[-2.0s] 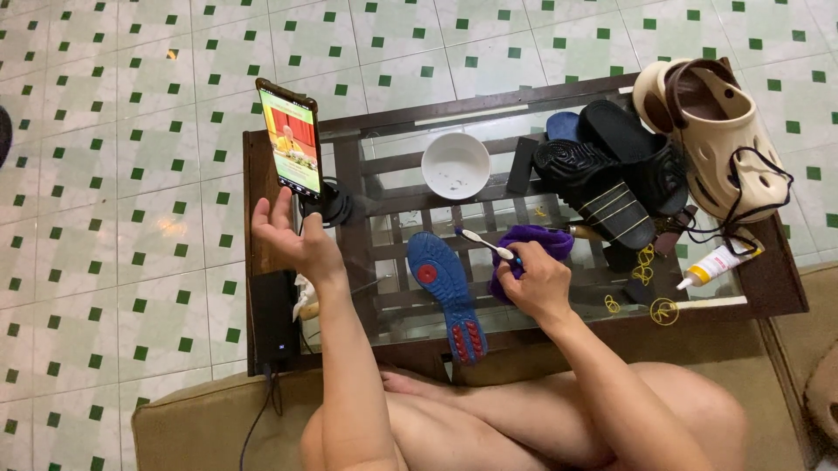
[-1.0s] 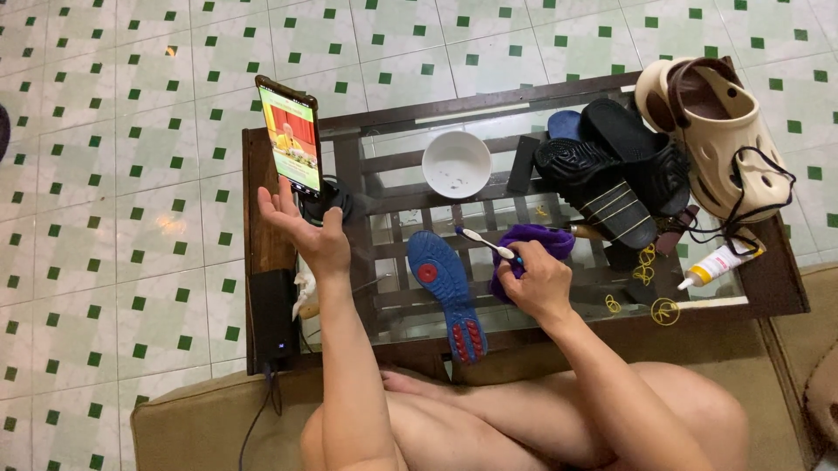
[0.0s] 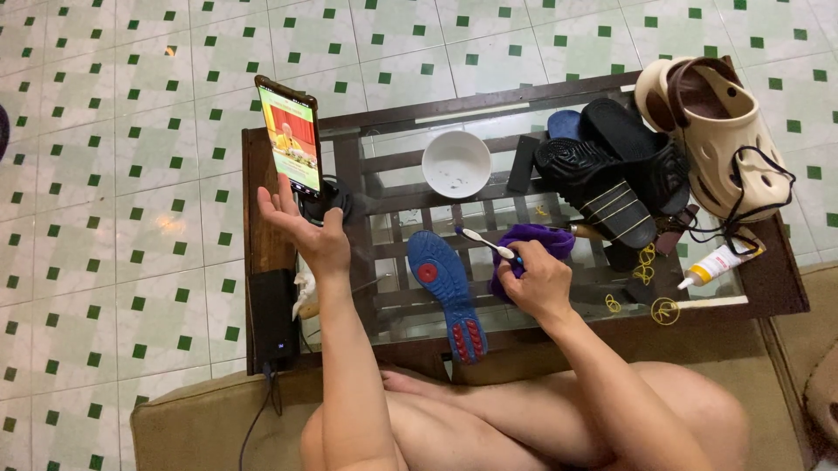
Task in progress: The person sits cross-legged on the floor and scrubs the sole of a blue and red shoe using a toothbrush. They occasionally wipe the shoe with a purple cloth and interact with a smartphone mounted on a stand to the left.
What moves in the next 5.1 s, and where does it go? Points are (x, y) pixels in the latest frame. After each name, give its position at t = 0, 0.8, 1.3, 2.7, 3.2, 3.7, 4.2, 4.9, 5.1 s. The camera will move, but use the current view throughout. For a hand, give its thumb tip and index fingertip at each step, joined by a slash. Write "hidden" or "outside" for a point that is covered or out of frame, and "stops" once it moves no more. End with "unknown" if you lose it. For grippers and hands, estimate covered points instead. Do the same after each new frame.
blue and red shoe sole: (446, 292) (446, 292) (446, 292) (446, 292) (446, 292) (441, 266) (369, 312) (339, 304) (341, 305)
white and blue toothbrush: (500, 250) (500, 250) (500, 250) (602, 251) (609, 232) (554, 246) (455, 256) (373, 216) (393, 220)
purple cloth: (530, 250) (530, 250) (530, 250) (550, 312) (573, 307) (540, 303) (498, 271) (422, 216) (431, 222)
left hand: (334, 214)/(263, 191) (341, 215)/(270, 185) (332, 216)/(257, 186) (523, 273)/(537, 273) (540, 272)/(521, 257) (468, 285)/(408, 265) (388, 292)/(328, 297) (360, 294)/(306, 287) (361, 294)/(309, 286)
right hand: (504, 261)/(507, 249) (503, 261)/(507, 249) (504, 262)/(507, 250) (549, 281)/(549, 266) (573, 264)/(571, 254) (539, 271)/(542, 264) (458, 283)/(467, 264) (386, 243)/(396, 222) (406, 244)/(416, 224)

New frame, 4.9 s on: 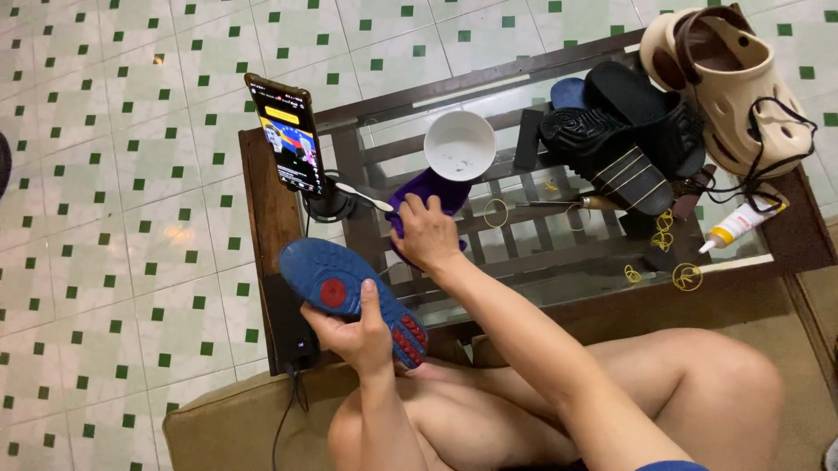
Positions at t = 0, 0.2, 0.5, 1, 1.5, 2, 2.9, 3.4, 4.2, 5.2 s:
blue and red shoe sole: (354, 296) (356, 297) (366, 294) (402, 302) (446, 295) (455, 277) (439, 272) (442, 275) (455, 276) (463, 274)
white and blue toothbrush: (380, 204) (400, 206) (428, 210) (477, 201) (530, 206) (543, 212) (505, 247) (494, 269) (502, 237) (499, 241)
purple cloth: (429, 200) (440, 206) (460, 215) (516, 198) (542, 217) (554, 211) stops
left hand: (374, 284)/(319, 282) (375, 285)/(322, 281) (388, 278)/(344, 275) (423, 285)/(384, 267) (397, 244)/(446, 226) (410, 236)/(463, 218) (388, 241)/(426, 210) (389, 241)/(438, 217) (406, 242)/(443, 222) (426, 242)/(462, 222)
right hand: (396, 231)/(404, 208) (416, 231)/(425, 209) (440, 236)/(452, 223) (485, 228)/(498, 213) (539, 229)/(553, 208) (548, 232)/(552, 224) (526, 261)/(529, 255) (515, 278)/(519, 274) (523, 251)/(527, 245) (521, 253)/(523, 250)

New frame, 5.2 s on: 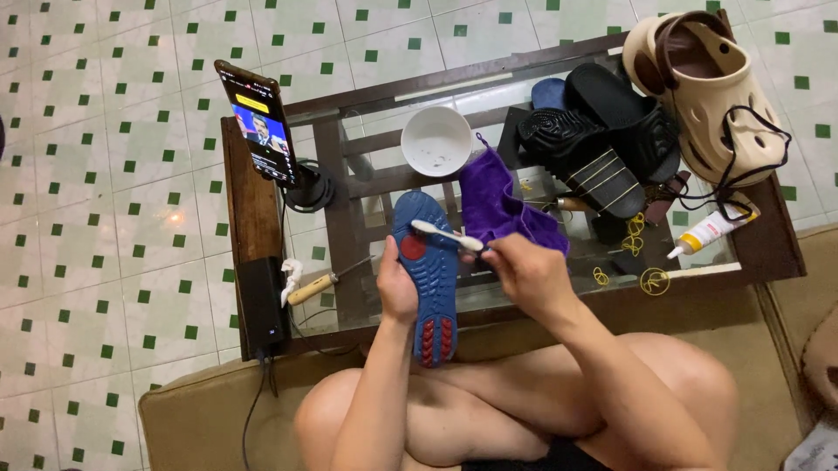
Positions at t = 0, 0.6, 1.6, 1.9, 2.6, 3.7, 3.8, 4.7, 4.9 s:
blue and red shoe sole: (429, 272) (414, 266) (308, 219) (328, 216) (312, 216) (466, 239) (472, 234) (465, 243) (452, 249)
white and blue toothbrush: (466, 241) (505, 207) (524, 195) (524, 194) (522, 200) (505, 221) (509, 215) (503, 228) (492, 233)
left hand: (394, 239)/(432, 220) (370, 234)/(422, 216) (241, 200)/(283, 160) (267, 195)/(307, 156) (250, 193)/(294, 157) (376, 198)/(341, 172) (321, 190)/(278, 165) (405, 238)/(440, 211) (410, 235)/(450, 207)
right hand: (487, 254)/(489, 250) (519, 225)/(525, 225) (538, 213)/(544, 216) (538, 213)/(543, 214) (536, 214)/(541, 217) (485, 254)/(480, 239) (489, 250)/(484, 238) (484, 259)/(480, 244) (477, 261)/(470, 248)

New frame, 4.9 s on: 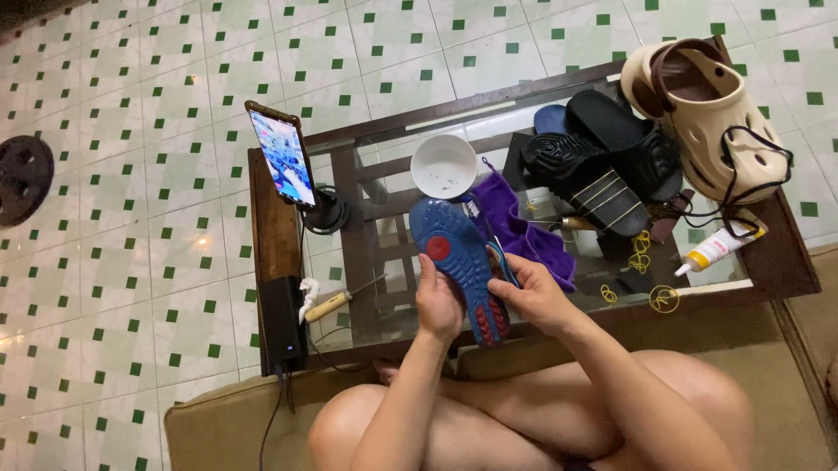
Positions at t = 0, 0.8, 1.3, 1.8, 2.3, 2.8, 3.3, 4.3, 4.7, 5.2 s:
blue and red shoe sole: (460, 267) (447, 262) (304, 250) (295, 241) (290, 263) (317, 267) (407, 250) (457, 285) (458, 274) (463, 272)
white and blue toothbrush: (496, 251) (497, 246) (499, 244) (497, 244) (496, 245) (495, 246) (504, 238) (480, 259) (485, 253) (510, 226)
left hand: (419, 254)/(458, 227) (407, 250)/(466, 237) (314, 235)/(298, 211) (312, 224)/(290, 197) (299, 247)/(275, 220) (320, 250)/(304, 228) (351, 232)/(430, 219) (414, 254)/(490, 279) (428, 256)/(486, 278) (441, 258)/(487, 285)
right hand: (483, 278)/(476, 266) (511, 261)/(510, 259) (512, 259)/(512, 259) (510, 258)/(513, 258) (510, 260)/(512, 256) (506, 260)/(510, 258) (515, 255)/(511, 248) (499, 272)/(494, 268) (501, 271)/(498, 263) (524, 245)/(520, 240)

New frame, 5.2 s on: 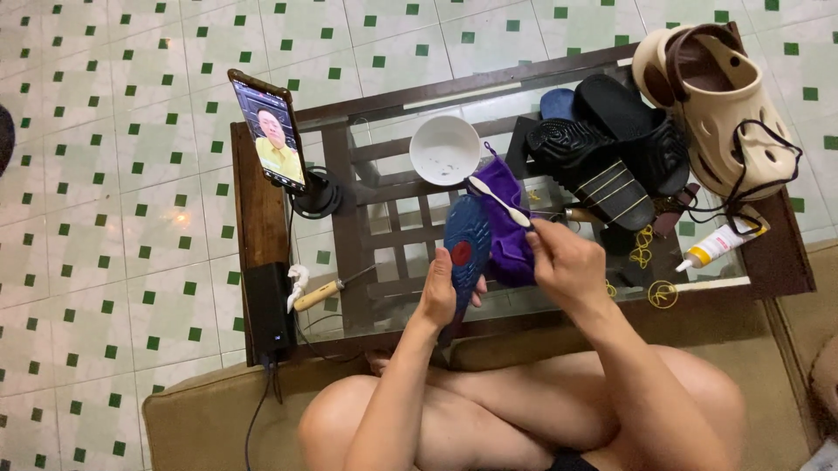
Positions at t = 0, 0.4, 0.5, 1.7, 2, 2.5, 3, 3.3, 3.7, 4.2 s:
blue and red shoe sole: (463, 260) (415, 262) (414, 262) (421, 264) (422, 262) (422, 261) (422, 261) (422, 262) (428, 263) (431, 275)
white and blue toothbrush: (515, 213) (489, 236) (501, 224) (704, 138) (751, 145) (584, 195) (731, 148) outside (730, 109) (672, 205)
purple cloth: (505, 222) (512, 212) (506, 210) (644, 173) (653, 176) (662, 182) (686, 174) (818, 88) (668, 115) (668, 120)
wooden-handled awl: (575, 215) (575, 215) (575, 215) (575, 215) (575, 215) (575, 215) (575, 215) (575, 215) (575, 215) (623, 273)
left hand: (441, 245)/(488, 274) (373, 251)/(437, 231) (370, 252)/(435, 231) (380, 250)/(445, 238) (378, 246)/(443, 235) (374, 245)/(442, 230) (380, 249)/(443, 236) (379, 247)/(439, 232) (387, 247)/(445, 233) (384, 261)/(454, 245)
right hand: (529, 234)/(525, 228) (503, 264)/(501, 240) (509, 255)/(508, 237) (669, 180)/(671, 178) (693, 184)/(719, 166) (574, 225)/(602, 219) (698, 177)/(709, 184) (822, 102)/outside (676, 137)/(701, 113) (627, 240)/(642, 239)

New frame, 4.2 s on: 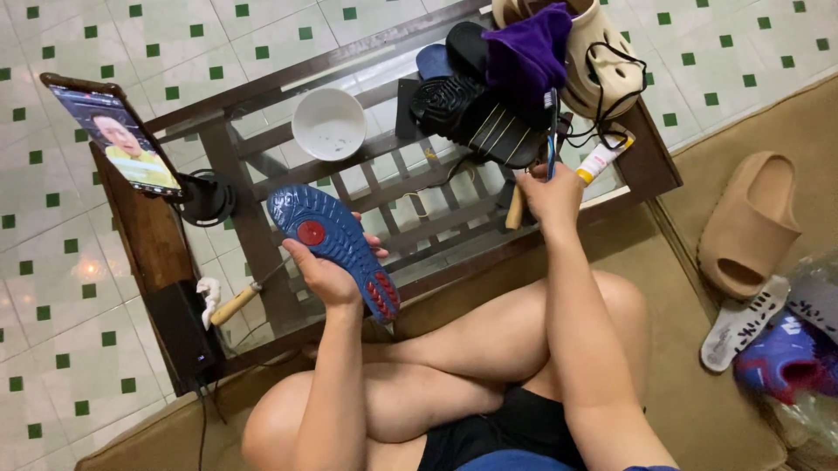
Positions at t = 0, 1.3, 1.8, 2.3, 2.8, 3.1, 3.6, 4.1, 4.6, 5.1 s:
blue and red shoe sole: (335, 249) (319, 249) (300, 249) (271, 250) (289, 243) (331, 241) (372, 242) (382, 239) stops
white and blue toothbrush: (553, 135) (558, 163) (415, 220) (457, 181) (453, 207) (459, 188) (401, 214) (409, 188) (405, 201) (415, 183)
wooden-handled awl: (516, 204) hidden hidden hidden hidden (465, 202) stops
left hand: (279, 246)/(353, 214) (258, 247)/(332, 210) (236, 250)/(310, 205) (202, 260)/(279, 208) (216, 251)/(299, 205) (269, 222)/(345, 205) (322, 222)/(400, 225) (339, 221)/(409, 215) (340, 219)/(407, 213) (350, 220)/(407, 225)
right hand: (523, 177)/(536, 172) (556, 195)/(570, 198) (430, 230)/(427, 211) (472, 196)/(485, 187) (466, 220)/(483, 210) (462, 213)/(481, 190) (422, 224)/(425, 226) (430, 201)/(435, 206) (422, 212)/(423, 213) (432, 200)/(435, 203)

